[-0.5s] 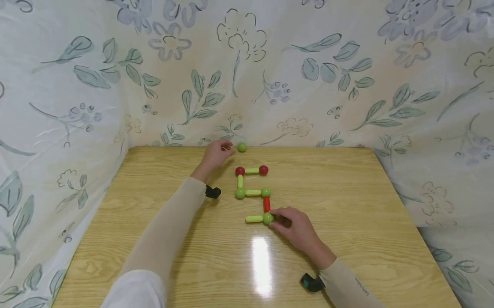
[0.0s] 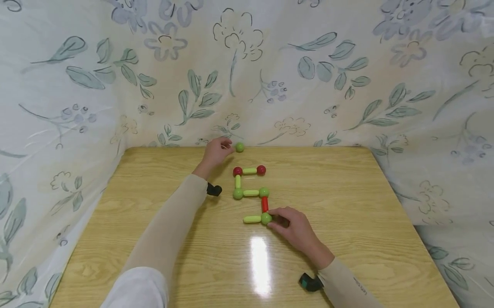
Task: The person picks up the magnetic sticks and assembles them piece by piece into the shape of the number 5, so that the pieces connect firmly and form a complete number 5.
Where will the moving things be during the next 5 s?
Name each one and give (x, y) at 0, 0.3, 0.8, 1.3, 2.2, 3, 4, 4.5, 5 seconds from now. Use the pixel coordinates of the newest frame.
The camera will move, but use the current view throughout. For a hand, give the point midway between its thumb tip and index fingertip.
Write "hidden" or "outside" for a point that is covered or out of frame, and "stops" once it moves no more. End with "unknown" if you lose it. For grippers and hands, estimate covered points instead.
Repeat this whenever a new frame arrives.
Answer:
green magnetic ball: (240, 148) (240, 148) (240, 147) (240, 147) (236, 149) (233, 152) (225, 173) (225, 187) (232, 200)
left hand: (235, 146) (236, 145) (238, 146) (241, 146) (237, 148) (232, 151) (224, 173) (224, 188) (232, 201)

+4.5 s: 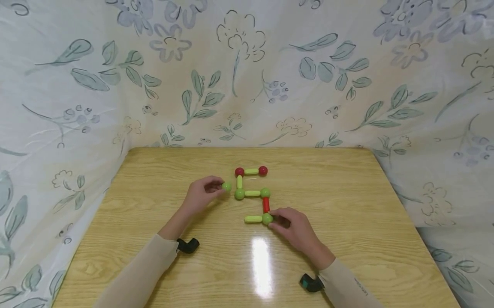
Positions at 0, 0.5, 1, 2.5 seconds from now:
green magnetic ball: (227, 187) (234, 199) (236, 209) (239, 218)
left hand: (226, 188) (234, 200) (237, 210) (241, 219)

